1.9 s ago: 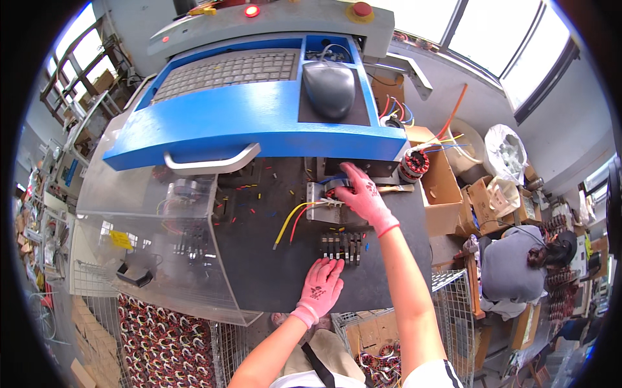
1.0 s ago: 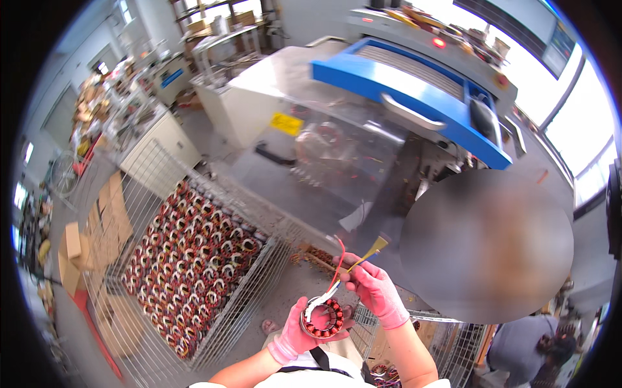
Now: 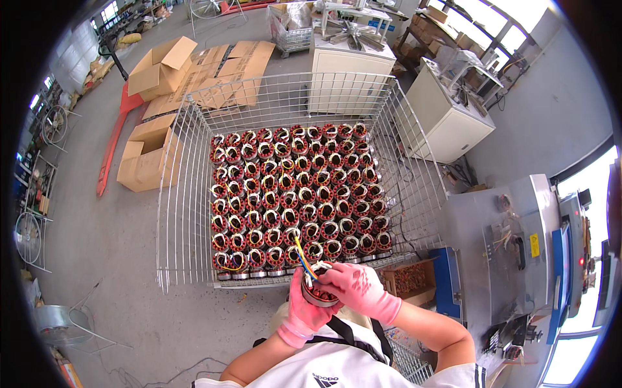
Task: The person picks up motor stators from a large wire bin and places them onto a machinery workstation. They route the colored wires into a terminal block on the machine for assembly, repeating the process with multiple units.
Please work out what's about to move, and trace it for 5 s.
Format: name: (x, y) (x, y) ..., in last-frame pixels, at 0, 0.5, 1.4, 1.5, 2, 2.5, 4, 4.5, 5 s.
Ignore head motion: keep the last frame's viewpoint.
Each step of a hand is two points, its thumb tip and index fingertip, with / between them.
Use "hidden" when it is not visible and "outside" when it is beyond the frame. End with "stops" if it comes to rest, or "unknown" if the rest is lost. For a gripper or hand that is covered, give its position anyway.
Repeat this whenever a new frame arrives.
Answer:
red-wound motor stator with colored leads: (321, 286) (323, 200) (316, 149) (315, 149) (315, 147) (316, 145) hidden hidden hidden
red-wound motor stator with colored leads: hidden hidden hidden hidden hidden hidden (389, 375) (379, 379) outside
left hand: (295, 270)/(329, 266) (267, 215)/(244, 205) (133, 245)/(125, 240) (134, 243)/(125, 238) (136, 237)/(127, 231) (146, 220)/(136, 216) (422, 366)/(435, 361) (419, 368)/(432, 361) (451, 375)/(439, 380)
right hand: (323, 289)/(326, 283) (326, 221)/(327, 220) (316, 161)/(317, 157) (316, 160)/(316, 156) (314, 159)/(315, 154) (323, 177)/(322, 172) (388, 374)/(393, 379) (377, 378)/(373, 379) outside

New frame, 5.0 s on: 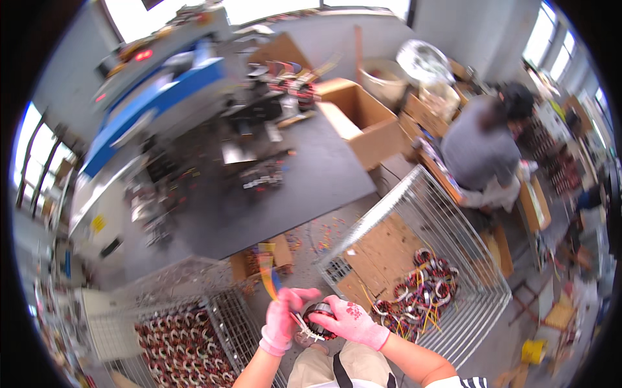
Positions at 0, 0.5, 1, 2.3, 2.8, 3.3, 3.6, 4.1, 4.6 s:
red-wound motor stator with colored leads: (320, 321) (272, 313) (255, 195) (243, 134) stops
left hand: (284, 291)/(295, 308) (201, 334)/(192, 327) (191, 224)/(200, 227) (277, 215)/(269, 198) (204, 151)/(200, 153) (267, 207)/(257, 190) (272, 218)/(264, 202) (241, 188)/(239, 189) (241, 194)/(239, 184)
right hand: (314, 318)/(324, 305) (264, 308)/(277, 288) (263, 201)/(262, 187) (252, 167)/(254, 165) (246, 162)/(250, 161) (248, 165)/(255, 164) (250, 171)/(254, 166) (250, 174)/(256, 169) (227, 168)/(232, 175)

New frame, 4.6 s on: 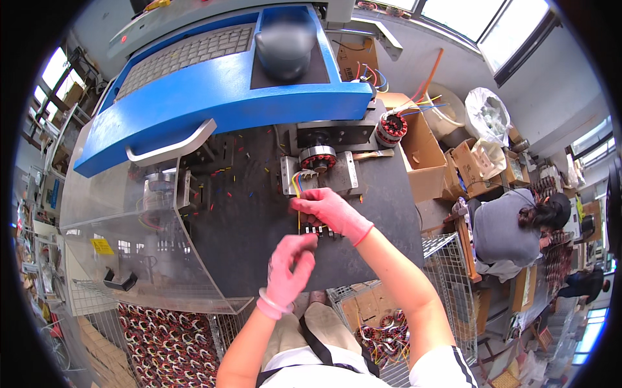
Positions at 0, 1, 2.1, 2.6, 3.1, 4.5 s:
red-wound motor stator with colored leads: (159, 184) (159, 184) (159, 184) (159, 184) (145, 234) outside
clear sliding safety cover with yellow label: (136, 244) (136, 244) (364, 203) (385, 210) stops
left hand: (314, 255)/(312, 240) (311, 288)/(305, 267) (189, 260)/(173, 245) (193, 261)/(186, 244) (155, 272)/(152, 256) outside
right hand: (294, 201)/(296, 210) (285, 250)/(286, 224) (470, 262)/(465, 251) (151, 225)/(162, 209) (152, 225)/(152, 207) outside

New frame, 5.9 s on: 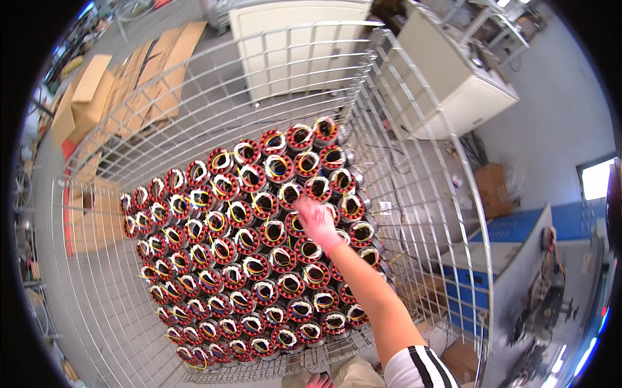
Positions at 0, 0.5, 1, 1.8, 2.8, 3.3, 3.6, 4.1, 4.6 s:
red-wound motor stator with colored leads: hidden hidden outside outside outside outside (539, 342) (550, 300) (549, 298)
left hand: (303, 373)/(313, 361) outside outside outside outside (533, 378)/(524, 383) (523, 353)/(525, 345) (527, 317)/(529, 311) (509, 340)/(519, 326)
right hand: (300, 212)/(296, 204) outside outside outside outside outside (533, 340)/(538, 333) (548, 300)/(554, 295) (535, 311)/(528, 312)

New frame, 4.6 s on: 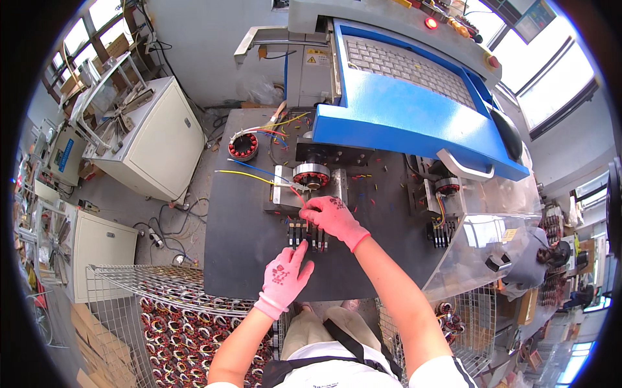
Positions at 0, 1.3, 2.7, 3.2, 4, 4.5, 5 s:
left hand: (309, 265)/(304, 245) (300, 259)/(299, 244) (291, 256)/(292, 237) (297, 271)/(290, 250) (289, 263)/(278, 242) (294, 270)/(287, 248) (280, 259)/(271, 243)
right hand: (303, 214)/(306, 216) (295, 211)/(298, 216) (283, 214)/(281, 222) (295, 217)/(300, 213) (289, 220)/(293, 215) (289, 219)/(293, 215) (328, 272)/(323, 255)

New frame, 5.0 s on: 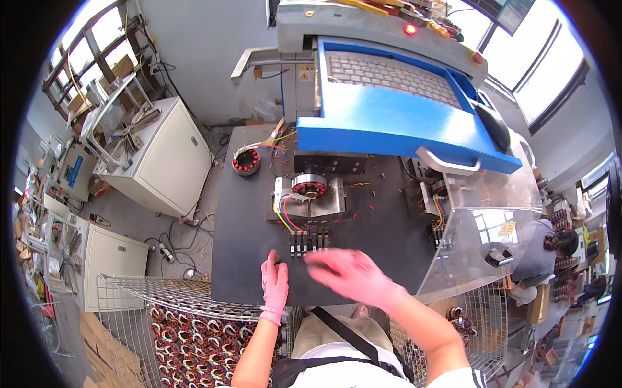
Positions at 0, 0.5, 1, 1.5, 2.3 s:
red-wound motor stator with colored leads: (442, 189) (442, 189) (442, 189) (442, 189) (448, 231)
clear sliding safety cover with yellow label: (481, 233) (440, 226) (330, 237) (304, 239) (306, 252)
left hand: (282, 266)/(273, 251) (309, 301)/(300, 290) (400, 325)/(398, 311) (434, 265)/(438, 248) (435, 263)/(428, 247)
right hand: (322, 272)/(317, 257) (511, 260)/(498, 260) (412, 304)/(408, 299) (399, 295)/(396, 285) (451, 225)/(451, 209)

